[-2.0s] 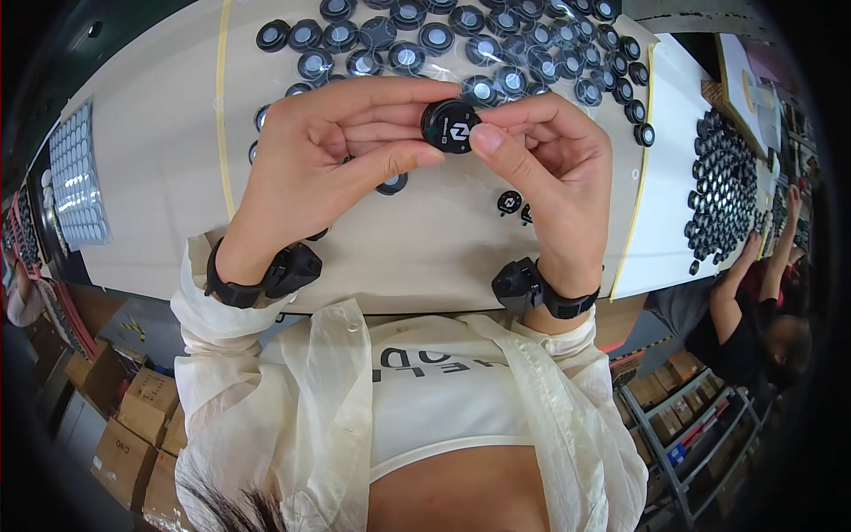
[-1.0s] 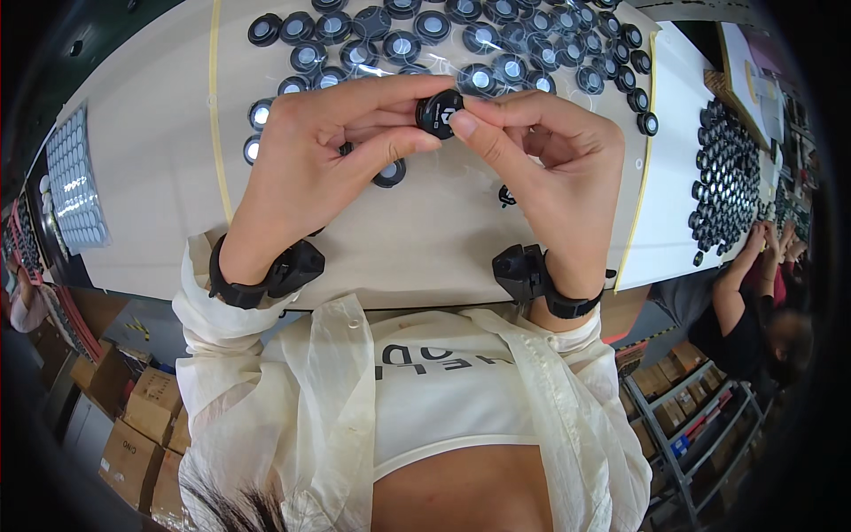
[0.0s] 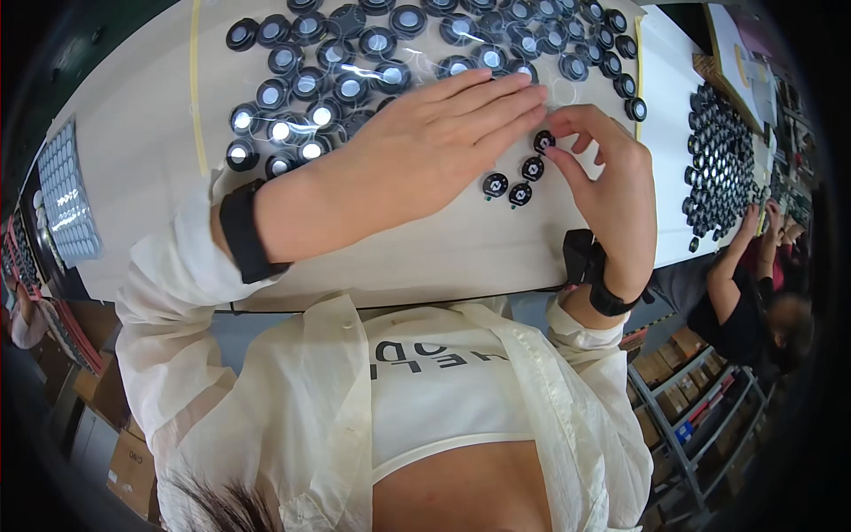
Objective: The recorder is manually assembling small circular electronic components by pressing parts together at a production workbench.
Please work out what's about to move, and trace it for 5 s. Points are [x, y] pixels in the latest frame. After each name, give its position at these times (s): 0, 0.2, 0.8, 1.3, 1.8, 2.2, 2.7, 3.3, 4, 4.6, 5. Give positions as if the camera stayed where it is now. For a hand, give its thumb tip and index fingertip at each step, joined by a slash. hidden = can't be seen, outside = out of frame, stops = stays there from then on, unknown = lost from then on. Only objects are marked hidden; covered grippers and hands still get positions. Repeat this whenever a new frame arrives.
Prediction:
round black plastic housing: [242, 154] [242, 154] [242, 154] [242, 154] [242, 154] [239, 151] [405, 127] [412, 121] [398, 98] hidden hidden
round black logo sticker: [544, 141] [537, 145] [562, 202] [547, 173] [425, 173] [428, 161] [447, 137] [421, 128] [406, 98] hidden hidden
round black logo sticker: [495, 185] [495, 185] [495, 185] [495, 185] [495, 185] [495, 185] [495, 185] [495, 185] [495, 185] [495, 185] [473, 192]
left hand: [480, 158]/[540, 114] [481, 151]/[531, 97] [483, 142]/[533, 94] [258, 99]/[274, 51] [266, 167]/[232, 134] [250, 166]/[223, 144] [391, 172]/[393, 80] [396, 155]/[402, 76] [388, 134]/[393, 66] outside [427, 167]/[470, 141]
right hand: [556, 151]/[560, 126] [549, 143]/[552, 126] [592, 207]/[591, 195] [566, 179]/[577, 167] [453, 178]/[461, 159] [446, 167]/[458, 147] [465, 145]/[469, 105] [444, 135]/[444, 109] [432, 130]/[426, 79] [497, 197]/[504, 168] [490, 190]/[492, 176]

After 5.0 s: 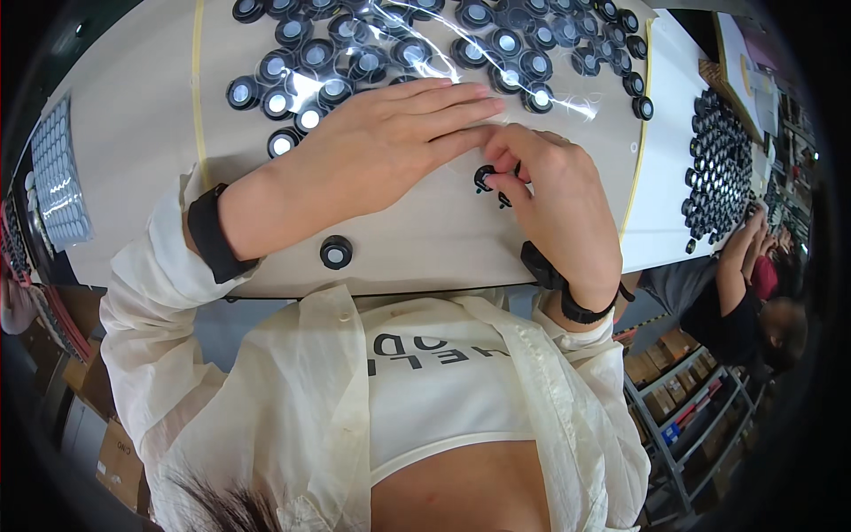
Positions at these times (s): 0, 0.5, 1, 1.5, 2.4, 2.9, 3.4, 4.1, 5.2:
round black plastic housing: [336, 251] [336, 251] [377, 204] [433, 116] [433, 119] [465, 95] hidden hidden hidden
round black logo sticker: [485, 177] [524, 229] [481, 154] [453, 122] [441, 120] [479, 96] hidden hidden hidden
round black plastic housing: [283, 144] [283, 144] [283, 144] [283, 144] [283, 144] [283, 144] [283, 144] [283, 144] [414, 147]
round black logo sticker: [528, 179] [528, 179] [528, 179] [528, 179] [528, 179] [528, 179] [518, 180] hidden [441, 148]
left hand: [436, 150]/[482, 126] [414, 173]/[454, 140] [370, 243]/[355, 183] [408, 153]/[419, 76] [394, 147]/[427, 80] [418, 102]/[455, 39] outside [468, 161]/[525, 131] [382, 176]/[398, 105]
right hand: [498, 177]/[501, 163] [535, 237]/[548, 221] [492, 161]/[501, 115] [468, 133]/[468, 102] [462, 127]/[458, 99] [493, 107]/[501, 57] [535, 182]/[540, 160] [549, 217]/[552, 208] [461, 148]/[469, 127]

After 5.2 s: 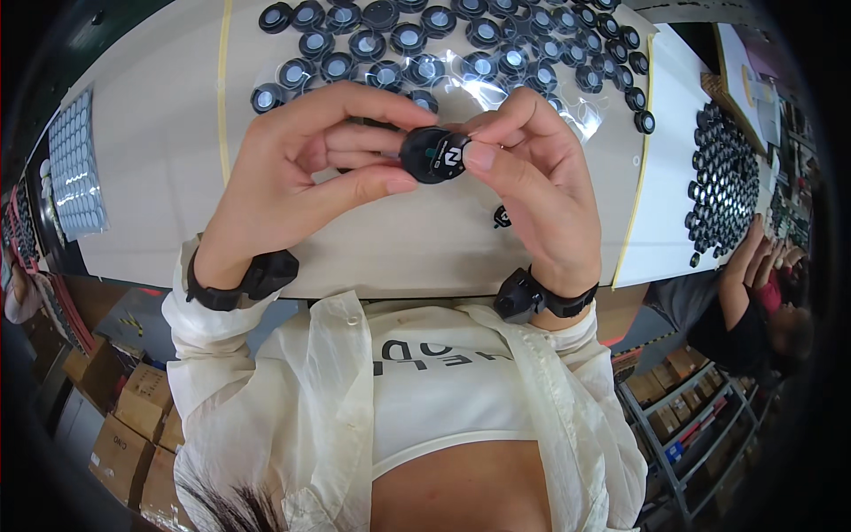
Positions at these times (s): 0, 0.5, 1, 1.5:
round black plastic housing: [427, 154] [446, 133] [440, 128] [436, 119]
round black logo sticker: [451, 156] [459, 138] [449, 131] [443, 119]
left hand: [397, 180]/[413, 116] [418, 159]/[430, 95] [407, 155]/[422, 95] [408, 146]/[426, 85]
right hand: [470, 156]/[477, 137] [487, 143]/[491, 125] [468, 137]/[475, 119] [456, 128]/[469, 98]

